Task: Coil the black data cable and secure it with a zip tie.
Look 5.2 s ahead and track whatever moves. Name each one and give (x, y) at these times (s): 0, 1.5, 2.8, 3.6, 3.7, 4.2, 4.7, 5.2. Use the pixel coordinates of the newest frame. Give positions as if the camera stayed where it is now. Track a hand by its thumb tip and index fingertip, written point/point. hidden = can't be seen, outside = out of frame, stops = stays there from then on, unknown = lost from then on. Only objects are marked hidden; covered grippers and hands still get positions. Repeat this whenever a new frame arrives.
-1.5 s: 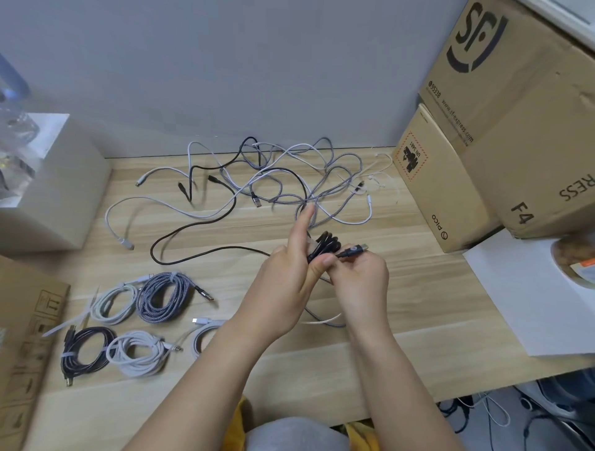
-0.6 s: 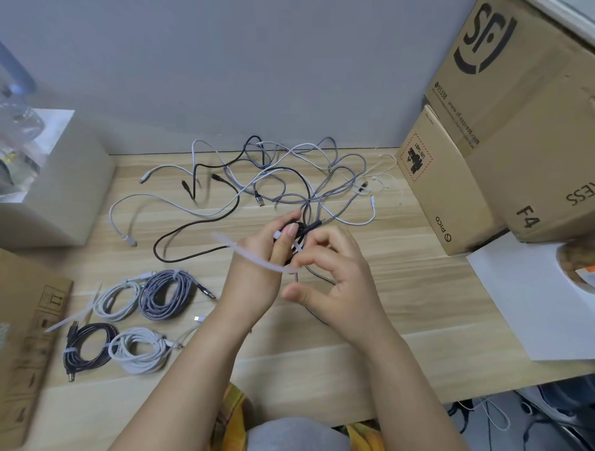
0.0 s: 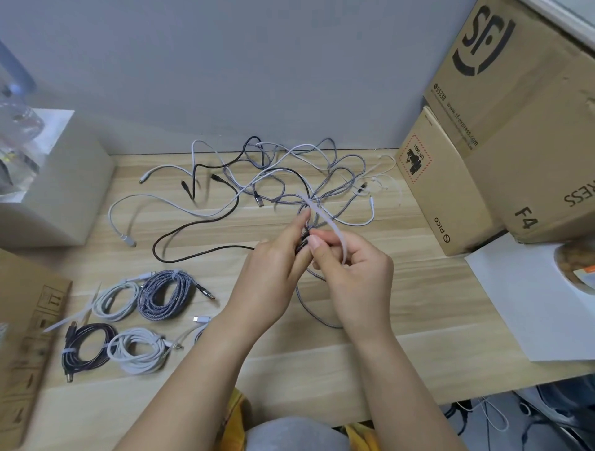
black data cable: (303, 242) (303, 243) (306, 276) (305, 248) (305, 247) (317, 242) (317, 256) (317, 256)
white zip tie: (327, 219) (299, 234) (307, 258) (304, 267) (301, 262) (311, 251) (323, 275) (338, 247)
left hand: (318, 239)/(316, 207) (290, 221)/(310, 215) (305, 262)/(313, 266) (295, 244)/(309, 230) (293, 245)/(310, 231) (306, 243)/(316, 218) (324, 238)/(321, 271) (318, 237)/(337, 256)
right hand: (309, 237)/(305, 239) (308, 245)/(307, 273) (313, 229)/(322, 240) (297, 269)/(295, 276) (301, 269)/(302, 275) (307, 248)/(330, 279) (317, 259)/(333, 287) (337, 239)/(361, 269)

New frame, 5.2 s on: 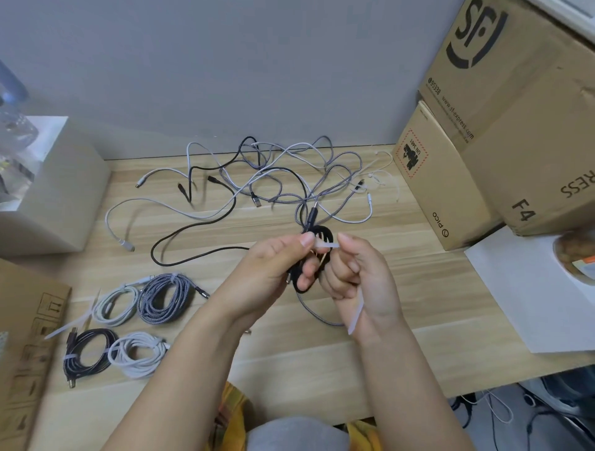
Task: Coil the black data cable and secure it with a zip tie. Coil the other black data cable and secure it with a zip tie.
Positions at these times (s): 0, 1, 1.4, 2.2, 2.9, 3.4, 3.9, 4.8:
black data cable: (312, 256) (299, 241) (298, 243) (293, 249) (283, 267) (298, 275) (271, 283) (236, 287)
white zip tie: (333, 246) (327, 246) (322, 256) (314, 258) (287, 279) (283, 274) (280, 269) (241, 272)
left hand: (313, 236)/(332, 255) (302, 259)/(319, 257) (305, 266)/(318, 264) (303, 268)/(295, 275) (302, 293)/(286, 297) (312, 292)/(309, 302) (279, 278)/(270, 270) (235, 260)/(215, 240)
right hand: (332, 238)/(356, 267) (343, 250)/(348, 263) (339, 262)/(348, 269) (310, 261)/(321, 256) (295, 271)/(295, 271) (284, 239)/(280, 215) (276, 280)/(266, 264) (259, 262)/(256, 233)

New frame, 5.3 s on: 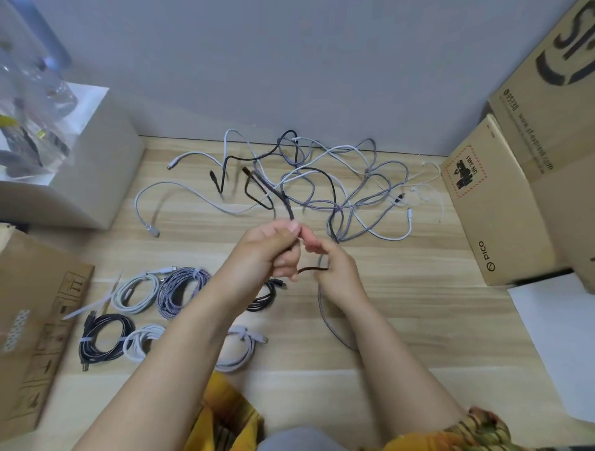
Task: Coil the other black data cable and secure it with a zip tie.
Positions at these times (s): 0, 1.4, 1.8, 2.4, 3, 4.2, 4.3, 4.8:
black data cable: (286, 209) (353, 242) (308, 264) (302, 204) (305, 154) (312, 177) (309, 175) (301, 130)
tangle of gray and white cables: (339, 186) (339, 186) (339, 186) (339, 186) (347, 180) (331, 159) (331, 154) (332, 161)
left hand: (304, 224)/(312, 243) (352, 242)/(362, 256) (306, 233)/(309, 233) (309, 214)/(325, 217) (326, 181)/(327, 194) (309, 209)/(319, 209) (307, 216)/(320, 214) (326, 175)/(324, 186)
right hand: (316, 272)/(301, 247) (372, 239)/(361, 236) (350, 258)/(340, 252) (329, 227)/(324, 224) (332, 182)/(328, 180) (299, 169)/(300, 167) (303, 167)/(302, 165) (310, 170)/(311, 167)

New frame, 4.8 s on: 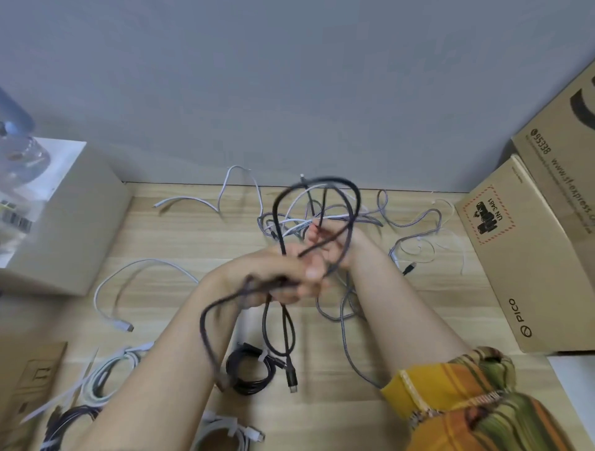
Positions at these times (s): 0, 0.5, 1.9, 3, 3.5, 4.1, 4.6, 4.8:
black data cable: (286, 270) (298, 243) (364, 450) (329, 403) (323, 410) (329, 410) (351, 439) (346, 429)
tangle of gray and white cables: (335, 219) (339, 225) (351, 316) stops
left hand: (327, 273)/(325, 279) (302, 229)/(303, 243) (342, 388)/(317, 425) (286, 333)/(311, 340) (297, 367)/(308, 332) (319, 360)/(312, 339) (332, 374)/(337, 366) (321, 376)/(341, 375)
right hand: (311, 225)/(312, 224) (311, 242)/(312, 238) (460, 385)/(450, 330) (350, 436)/(339, 425) outside/(316, 396) (346, 405)/(356, 409) (322, 440)/(298, 422) (353, 412)/(335, 363)

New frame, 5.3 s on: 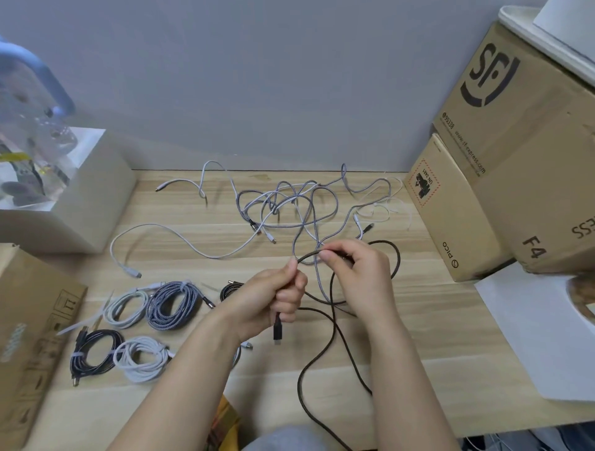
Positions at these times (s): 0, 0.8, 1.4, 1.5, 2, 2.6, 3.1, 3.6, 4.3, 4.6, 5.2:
black data cable: (325, 298) (296, 291) (303, 276) (299, 271) (265, 255) (277, 274) (284, 254) (271, 262) (291, 265) (271, 249) (279, 268)
left hand: (298, 256)/(303, 284) (279, 232)/(278, 218) (298, 261)/(298, 296) (293, 250)/(288, 279) (246, 207)/(267, 184) (288, 270)/(295, 301) (273, 229)/(304, 220) (282, 238)/(281, 214) (290, 239)/(337, 248) (256, 209)/(276, 196) (290, 238)/(287, 222)
right hand: (320, 252)/(316, 252) (289, 292)/(313, 308) (312, 257)/(325, 257) (316, 247)/(319, 255) (269, 277)/(262, 290) (274, 291)/(272, 294) (298, 250)/(292, 272) (275, 296)/(308, 315) (313, 243)/(306, 263) (288, 275)/(275, 291) (285, 299)/(283, 300)

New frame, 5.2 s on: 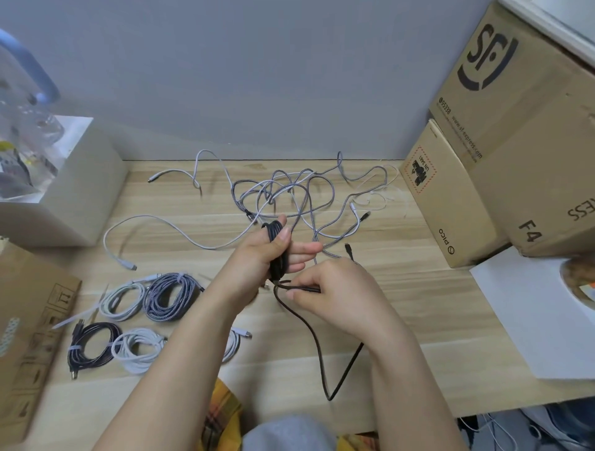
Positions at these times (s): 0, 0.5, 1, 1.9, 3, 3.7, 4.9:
black data cable: (277, 256) (275, 266) (295, 276) (283, 250) (281, 241) (297, 275) (286, 276)
left hand: (288, 225)/(284, 210) (288, 234)/(304, 236) (313, 252)/(334, 295) (297, 227)/(312, 246) (273, 197)/(301, 201) (314, 238)/(337, 290) (308, 248)/(312, 284)
right hand: (284, 286)/(282, 288) (282, 291)/(283, 294) (304, 258)/(319, 256) (285, 289)/(288, 300) (285, 280)/(298, 299) (319, 255)/(327, 256) (297, 274)/(308, 277)

